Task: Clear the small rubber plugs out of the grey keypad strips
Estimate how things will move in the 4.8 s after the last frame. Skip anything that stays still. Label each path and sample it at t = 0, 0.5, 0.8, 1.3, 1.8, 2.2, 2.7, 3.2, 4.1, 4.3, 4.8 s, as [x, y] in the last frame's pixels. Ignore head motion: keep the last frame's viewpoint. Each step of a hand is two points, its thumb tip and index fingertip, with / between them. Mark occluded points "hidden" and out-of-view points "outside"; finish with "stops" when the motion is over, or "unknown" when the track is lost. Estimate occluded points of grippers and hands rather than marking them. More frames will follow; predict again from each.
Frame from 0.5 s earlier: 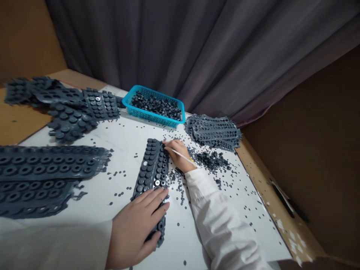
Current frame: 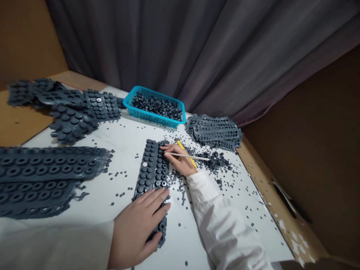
thin white stick tool: [189, 156] [184, 167] [183, 165] [184, 160] [188, 157] [187, 165] [187, 166] [185, 167] [189, 173] [188, 167] [191, 178]
right hand: [165, 154]/[165, 156] [167, 152]/[163, 152] [167, 151]/[164, 150] [166, 156]/[166, 157] [173, 148]/[171, 149] [165, 161]/[165, 161] [165, 161]/[165, 162] [165, 155]/[164, 157] [165, 162]/[165, 164] [171, 155]/[170, 157] [165, 169]/[166, 171]

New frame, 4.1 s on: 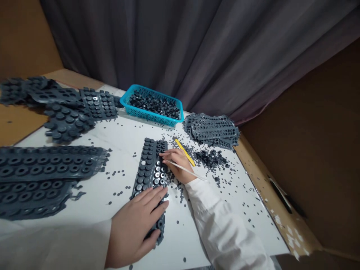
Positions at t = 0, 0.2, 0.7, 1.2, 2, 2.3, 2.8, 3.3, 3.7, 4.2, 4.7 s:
thin white stick tool: [187, 171] [186, 165] [189, 175] [188, 174] [190, 177] [188, 177] [192, 182] [197, 182] [195, 192] [196, 194] [190, 218]
right hand: [163, 161]/[163, 163] [169, 153]/[168, 156] [163, 168]/[164, 169] [163, 170]/[163, 171] [162, 174]/[162, 175] [169, 162]/[169, 165] [163, 180]/[163, 181] [172, 169]/[171, 172] [162, 187]/[163, 188] [164, 186]/[164, 188] [164, 184]/[160, 186]

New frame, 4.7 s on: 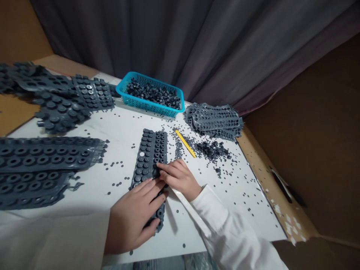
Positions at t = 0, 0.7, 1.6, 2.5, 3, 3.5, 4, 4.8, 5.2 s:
thin white stick tool: [189, 208] [196, 192] [199, 191] [199, 189] [194, 213] [198, 208] [200, 209] [200, 208] [200, 223]
left hand: [153, 212]/[170, 193] [157, 228]/[172, 218] [159, 228]/[172, 219] [159, 226]/[172, 218] [161, 227]/[173, 219] [162, 263]/[178, 249] [156, 258]/[174, 249] [157, 258]/[176, 248] [155, 262]/[175, 248]
right hand: [163, 175]/[159, 177] [161, 191]/[162, 190] [165, 184]/[165, 185] [169, 177]/[167, 179] [161, 192]/[160, 196] [162, 208]/[163, 209] [162, 209]/[162, 207] [162, 215]/[162, 213] [165, 199]/[163, 202]

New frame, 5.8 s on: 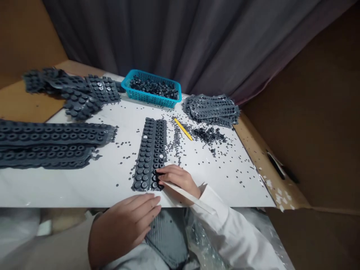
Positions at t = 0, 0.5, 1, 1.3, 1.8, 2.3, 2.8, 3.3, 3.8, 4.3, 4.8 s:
thin white stick tool: [190, 197] [187, 203] [191, 198] [189, 198] [194, 202] [187, 213] [189, 212] [188, 225] [204, 197] [180, 214] [175, 226]
left hand: [154, 218]/[162, 209] [146, 211]/[156, 196] [148, 208]/[157, 197] [149, 207]/[157, 196] [149, 207]/[157, 197] [149, 206]/[156, 197] [150, 206]/[156, 196] [151, 205]/[156, 196] [150, 206]/[157, 196] [145, 208]/[151, 200] [146, 207]/[152, 198]
right hand: [161, 185]/[160, 184] [158, 182]/[157, 181] [162, 190]/[161, 189] [162, 190]/[161, 190] [163, 192]/[162, 191] [158, 193]/[156, 192] [159, 195]/[157, 194] [159, 195]/[157, 195] [178, 172]/[175, 173] [148, 200]/[148, 199] [150, 187]/[149, 190]

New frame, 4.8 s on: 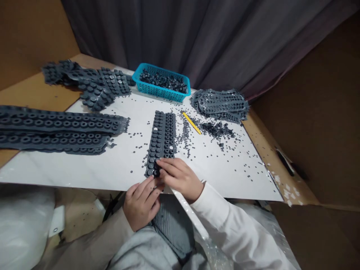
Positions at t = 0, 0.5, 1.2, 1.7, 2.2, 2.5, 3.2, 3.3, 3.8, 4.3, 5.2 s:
thin white stick tool: [188, 209] [192, 188] [189, 176] [193, 168] [190, 178] [184, 176] [189, 170] [188, 172] [191, 162] [185, 173] [185, 159]
right hand: [162, 174]/[161, 177] [160, 175]/[161, 174] [161, 167]/[161, 168] [165, 157]/[163, 159] [160, 164]/[161, 166] [162, 157]/[161, 157] [161, 160]/[161, 161] [160, 159]/[161, 161] [162, 158]/[163, 159] [161, 154]/[162, 156] [159, 151]/[159, 153]

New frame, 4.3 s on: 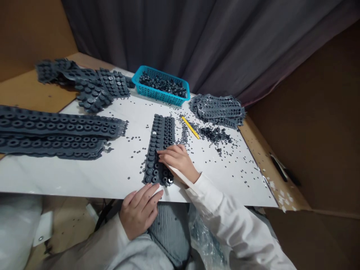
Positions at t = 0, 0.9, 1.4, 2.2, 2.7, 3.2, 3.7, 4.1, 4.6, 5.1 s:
thin white stick tool: [184, 179] [185, 166] [191, 151] [188, 157] [185, 156] [189, 143] [186, 149] [187, 142] [185, 141] [183, 138]
right hand: [160, 159]/[161, 162] [158, 157]/[158, 158] [166, 144]/[166, 146] [166, 143]/[164, 145] [161, 147]/[161, 150] [167, 135]/[166, 137] [161, 141]/[161, 143] [163, 139]/[163, 140] [166, 131]/[164, 133] [162, 133]/[162, 135]

